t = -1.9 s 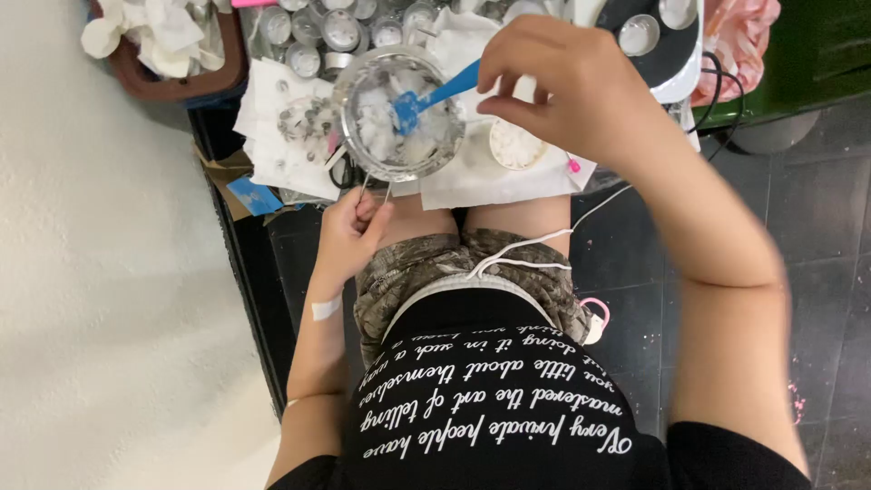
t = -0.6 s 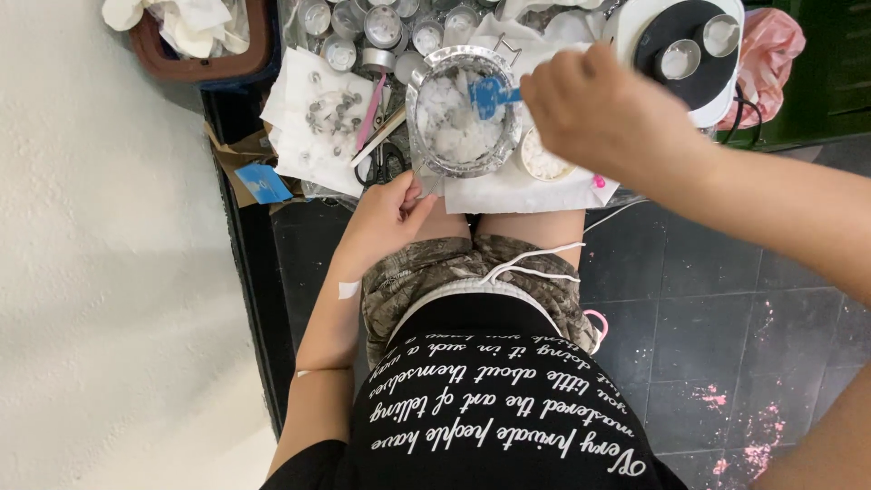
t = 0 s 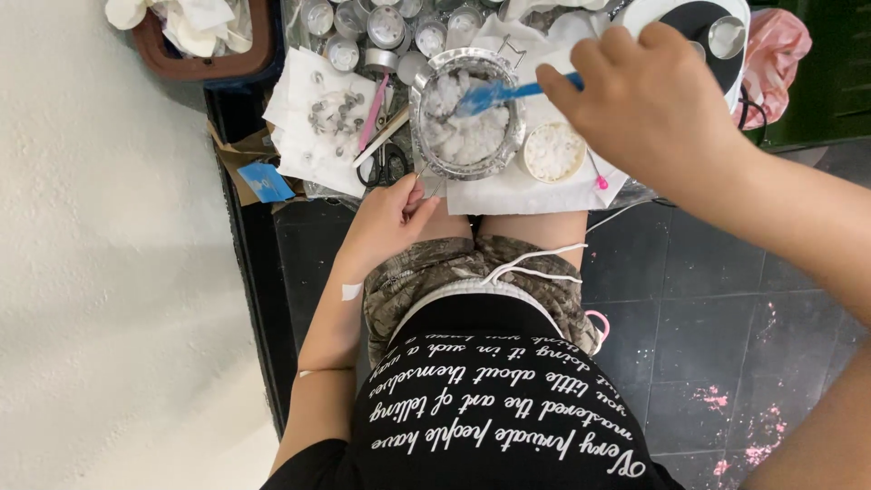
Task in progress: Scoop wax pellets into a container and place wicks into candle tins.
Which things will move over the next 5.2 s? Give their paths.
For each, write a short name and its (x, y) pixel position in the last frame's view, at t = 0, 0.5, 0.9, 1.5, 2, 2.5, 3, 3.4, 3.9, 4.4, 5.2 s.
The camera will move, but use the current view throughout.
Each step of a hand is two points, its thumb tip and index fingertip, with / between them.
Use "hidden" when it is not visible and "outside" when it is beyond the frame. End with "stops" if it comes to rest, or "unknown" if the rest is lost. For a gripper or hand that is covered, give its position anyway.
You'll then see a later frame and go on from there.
blue spatula: (524, 90) (506, 95) (485, 115) (493, 106) (501, 99) (494, 129) (483, 114) (485, 113) (451, 111) (475, 127) (518, 98)
right hand: (587, 99)/(558, 66) (570, 95)/(569, 89) (528, 116)/(531, 106) (545, 106)/(553, 83) (549, 95)/(562, 79) (529, 128)/(540, 125) (534, 118)/(517, 98) (557, 110)/(542, 103) (514, 122)/(522, 117) (534, 123)/(522, 106) (555, 100)/(548, 85)

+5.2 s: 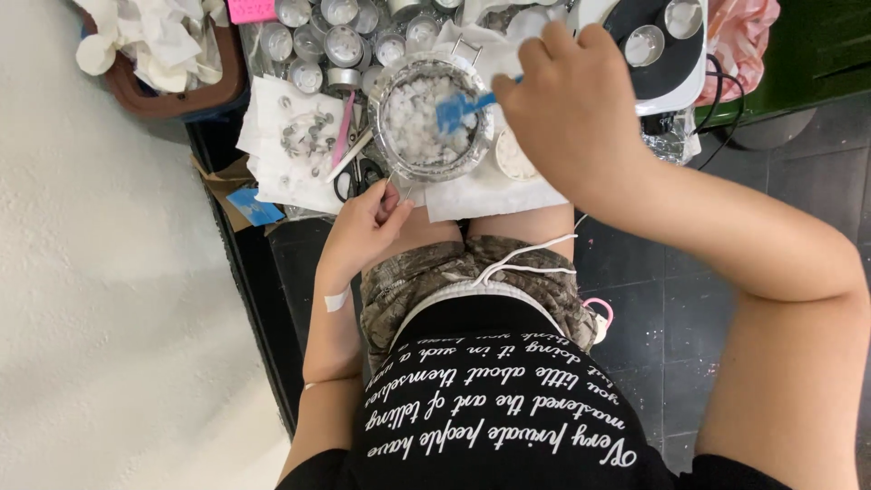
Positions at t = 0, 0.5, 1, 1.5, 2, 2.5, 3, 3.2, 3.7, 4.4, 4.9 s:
blue spatula: (483, 101) (460, 132) (510, 115) (544, 141) (567, 112) (577, 115) (599, 132) (604, 151) (604, 159) (612, 124) (521, 38)
metal melting pot with wire handle: (431, 117) (435, 119) (442, 113) (466, 103) (487, 102) (479, 97) (455, 82) stops
paper cup of wax: (514, 155) (514, 155) (514, 155) (514, 155) (514, 155) (514, 155) (514, 155) (514, 155) (516, 140) (465, 128) (431, 59)
left hand: (410, 205)/(385, 213) (417, 207)/(391, 214) (421, 209)/(389, 224) (438, 209)/(401, 224) (450, 207)/(416, 218) (442, 199)/(406, 212) (425, 173)/(396, 185) (424, 164)/(400, 162) (525, 172)/(482, 126) (484, 169)/(436, 99) (465, 77)/(403, 32)
right hand: (520, 99)/(512, 84) (504, 117)/(513, 111) (566, 123)/(535, 104) (576, 157)/(576, 131) (606, 140)/(608, 116) (606, 138)/(613, 108) (628, 156)/(635, 134) (626, 171)/(634, 145) (627, 178)/(635, 154) (657, 147)/(662, 120) (572, 62)/(563, 42)

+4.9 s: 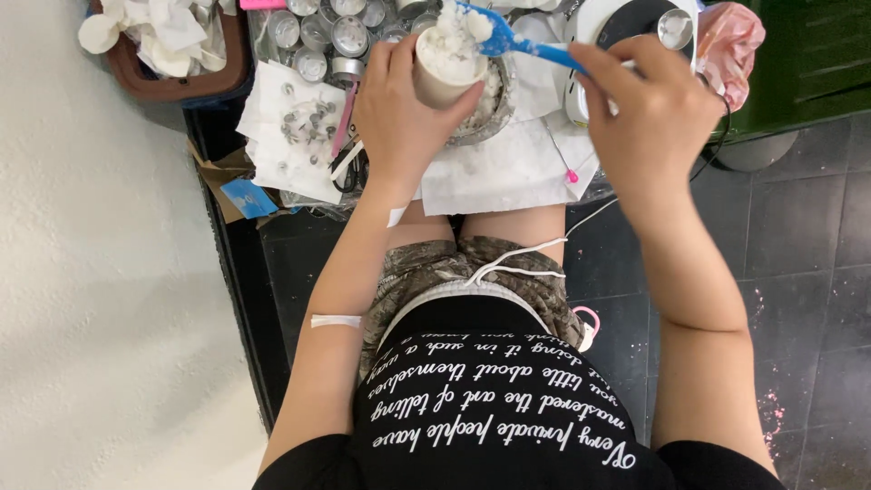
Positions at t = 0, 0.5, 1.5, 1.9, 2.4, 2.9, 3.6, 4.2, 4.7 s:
blue spatula: (538, 50) (545, 75) (534, 106) (556, 69) (539, 77) (519, 61) (557, 118) (515, 80) (533, 90)
paper cup of wax: (448, 65) (451, 64) (452, 70) (451, 75) (450, 80) (421, 71) (411, 66) (455, 80) (456, 81)
left hand: (478, 86)/(422, 39) (478, 96)/(428, 34) (470, 109)/(434, 39) (468, 110)/(431, 41) (469, 113)/(431, 46) (444, 104)/(397, 46) (437, 101)/(386, 40) (478, 112)/(431, 52) (478, 115)/(437, 51)
right hand: (585, 76)/(579, 57) (618, 117)/(600, 94) (619, 125)/(594, 104) (625, 107)/(609, 90) (616, 113)/(595, 96) (582, 76)/(554, 61) (579, 139)/(577, 111) (593, 125)/(567, 102) (605, 135)/(597, 117)

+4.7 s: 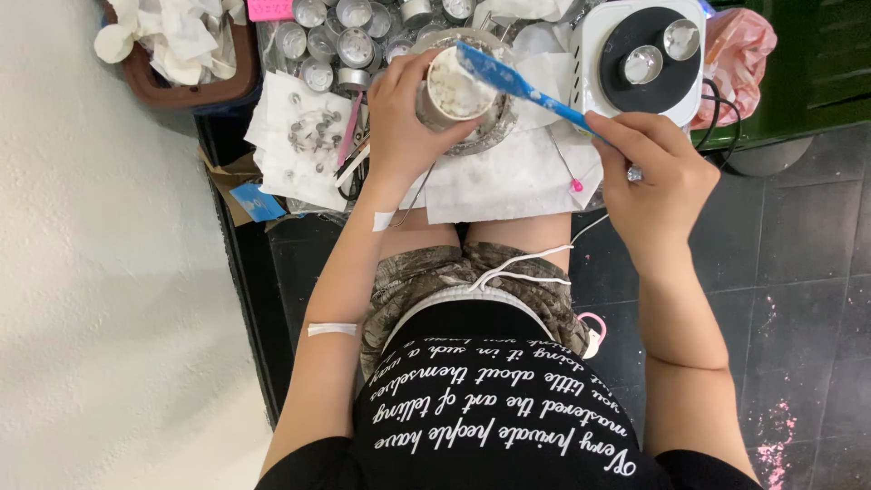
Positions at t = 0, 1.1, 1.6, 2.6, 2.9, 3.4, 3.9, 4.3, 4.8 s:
blue spatula: (533, 95) (509, 120) (531, 94) (525, 93) (557, 89) (514, 120) (556, 112) (549, 84) (509, 93)
paper cup of wax: (457, 87) (457, 93) (453, 93) (449, 95) (437, 87) (433, 85) (419, 79) (449, 88) (458, 86)
left hand: (480, 120)/(440, 57) (471, 126)/(422, 32) (468, 125)/(419, 32) (465, 128)/(421, 41) (458, 121)/(406, 38) (457, 113)/(395, 41) (446, 110)/(378, 32) (467, 123)/(417, 37) (473, 121)/(428, 32)
right hand: (605, 139)/(596, 122) (579, 152)/(565, 135) (591, 141)/(577, 119) (591, 137)/(582, 122) (628, 124)/(606, 102) (548, 133)/(535, 118) (586, 141)/(586, 113) (583, 124)/(584, 93) (578, 141)/(562, 128)

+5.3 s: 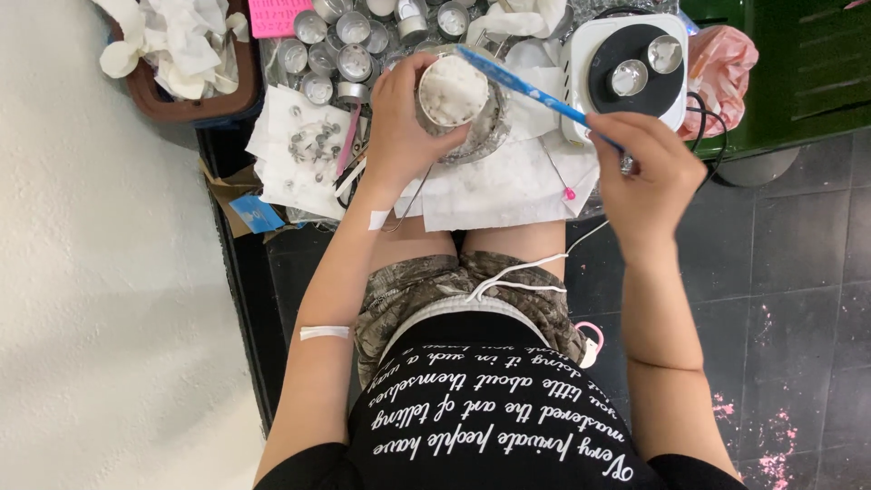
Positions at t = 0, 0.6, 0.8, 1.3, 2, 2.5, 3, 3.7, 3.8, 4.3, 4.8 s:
blue spatula: (536, 95) (522, 104) (519, 108) (518, 118) (509, 119) (503, 122) (511, 118) (540, 105) (527, 109) (527, 114) (536, 116)
left hand: (467, 127)/(434, 61) (469, 128)/(437, 60) (469, 130)/(441, 59) (471, 126)/(436, 46) (473, 124)/(437, 60) (471, 127)/(437, 56) (471, 128)/(437, 59) (472, 115)/(432, 61) (473, 109)/(428, 56) (473, 113)/(429, 59) (474, 119)/(433, 60)
right hand: (603, 126)/(600, 113) (577, 136)/(572, 119) (577, 139)/(574, 120) (545, 166)/(552, 149) (556, 160)/(558, 146) (558, 158)/(560, 140) (561, 155)/(564, 137) (563, 157)/(571, 133) (552, 161)/(561, 142) (551, 169)/(558, 144) (563, 165)/(570, 144)

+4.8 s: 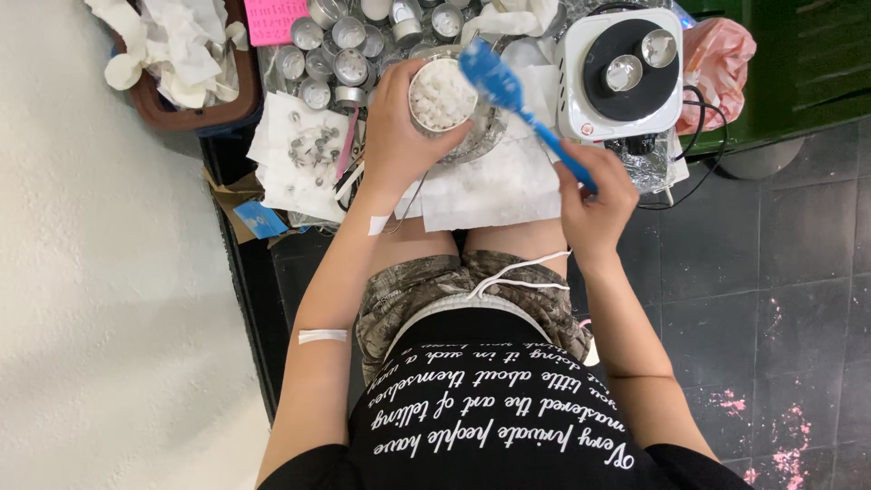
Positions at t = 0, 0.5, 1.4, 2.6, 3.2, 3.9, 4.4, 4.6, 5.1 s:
blue spatula: (528, 117) (530, 103) (529, 102) (552, 101) (519, 98) (517, 106) (530, 114) (540, 114) (504, 135)
paper cup of wax: (442, 95) (442, 92) (421, 84) (431, 96) (446, 95) (449, 101) (449, 100) (445, 100) (436, 96)
left hand: (467, 122)/(425, 65) (466, 120)/(423, 64) (452, 114)/(405, 60) (455, 123)/(411, 66) (471, 125)/(431, 66) (472, 132)/(437, 65) (473, 130)/(438, 65) (474, 129)/(431, 69) (480, 127)/(411, 76)
right hand: (557, 164)/(562, 144) (559, 157)/(568, 133) (565, 132)/(568, 114) (592, 133)/(593, 117) (571, 134)/(575, 116) (570, 139)/(569, 123) (574, 150)/(576, 136) (573, 157)/(578, 148) (525, 189)/(529, 171)

